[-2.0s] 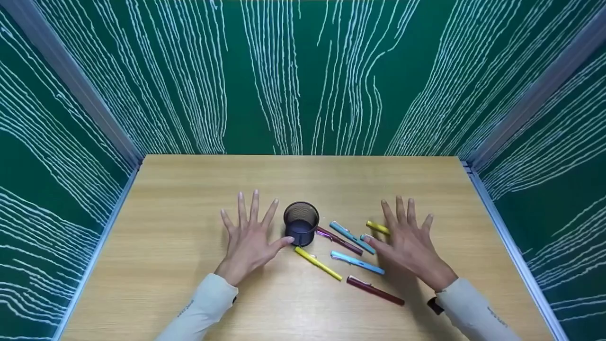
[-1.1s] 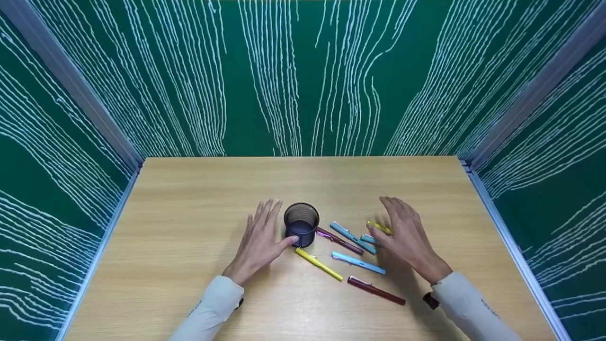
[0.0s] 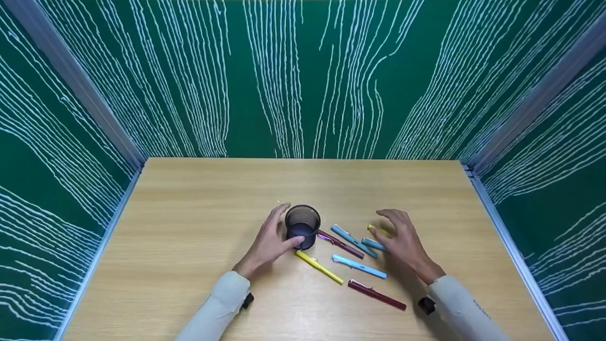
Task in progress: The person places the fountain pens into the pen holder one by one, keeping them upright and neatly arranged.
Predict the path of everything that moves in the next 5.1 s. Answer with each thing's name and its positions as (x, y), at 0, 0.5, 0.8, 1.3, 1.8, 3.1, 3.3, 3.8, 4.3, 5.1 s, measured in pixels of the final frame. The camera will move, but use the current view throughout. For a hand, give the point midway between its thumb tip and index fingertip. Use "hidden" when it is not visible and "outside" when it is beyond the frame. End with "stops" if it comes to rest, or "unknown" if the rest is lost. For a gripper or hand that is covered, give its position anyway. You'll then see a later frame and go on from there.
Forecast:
yellow fountain pen: (384, 232) (384, 232) (384, 232) (390, 234) (391, 236) (396, 224) (395, 222) (395, 221) (391, 213) (375, 207)
right hand: (386, 220) (386, 222) (390, 225) (392, 231) (394, 233) (404, 220) (403, 219) (403, 213) (400, 206) (384, 201)

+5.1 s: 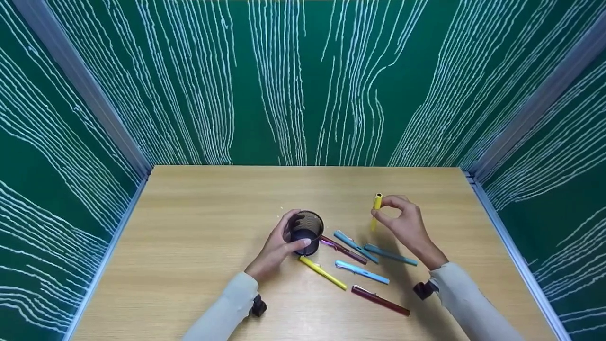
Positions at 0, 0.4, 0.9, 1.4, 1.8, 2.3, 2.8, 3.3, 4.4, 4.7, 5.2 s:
yellow fountain pen: (376, 211) (365, 209) (351, 206) (337, 206) (326, 208) (315, 221) (311, 223) (309, 225) (309, 225) (311, 226) (311, 230)
right hand: (386, 207) (375, 205) (361, 204) (348, 203) (337, 204) (327, 217) (322, 222) (318, 226) (318, 226) (318, 225) (325, 219)

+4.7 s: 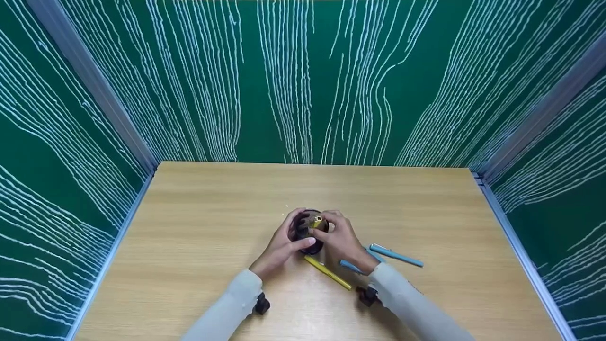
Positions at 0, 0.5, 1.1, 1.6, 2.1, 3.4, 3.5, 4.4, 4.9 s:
right hand: (323, 224) (330, 218) (343, 223) (364, 230) (376, 240) (398, 249) stops

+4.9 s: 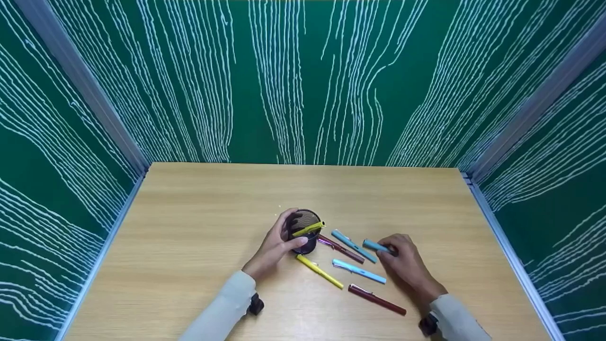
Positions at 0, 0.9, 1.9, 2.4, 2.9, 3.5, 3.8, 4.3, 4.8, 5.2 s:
teal-blue fountain pen: (384, 249) (386, 231) (373, 222) (364, 218) (356, 214) (347, 210) (344, 207) (336, 203) (328, 206) (321, 209)
right hand: (390, 246) (393, 228) (383, 218) (377, 213) (369, 210) (362, 205) (359, 202) (352, 199) (342, 203) (333, 207)

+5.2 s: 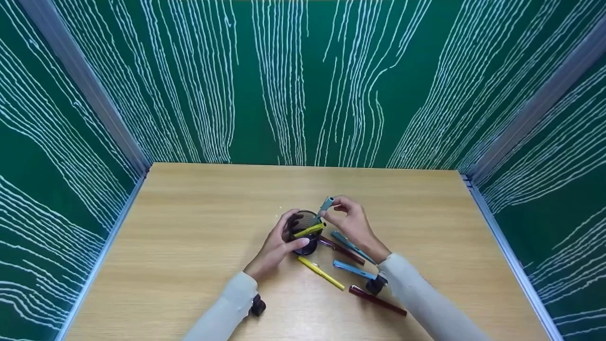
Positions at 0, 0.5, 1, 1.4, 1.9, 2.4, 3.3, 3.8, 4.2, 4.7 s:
teal-blue fountain pen: (323, 210) (316, 213) (314, 218) (313, 219) (309, 226) stops
right hand: (334, 209) (326, 212) (323, 217) (323, 217) (333, 213) (346, 218) (360, 238) (361, 239) stops

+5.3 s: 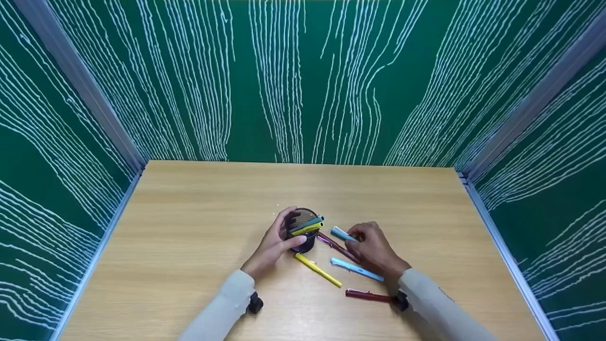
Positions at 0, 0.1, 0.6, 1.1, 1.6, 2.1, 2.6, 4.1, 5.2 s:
light blue fountain pen: (350, 239) (351, 237) (360, 228) (359, 224) (356, 222) (357, 219) (354, 216) (327, 211) (316, 221)
right hand: (359, 238) (359, 237) (367, 227) (366, 222) (364, 219) (364, 215) (362, 212) (343, 207) (333, 217)

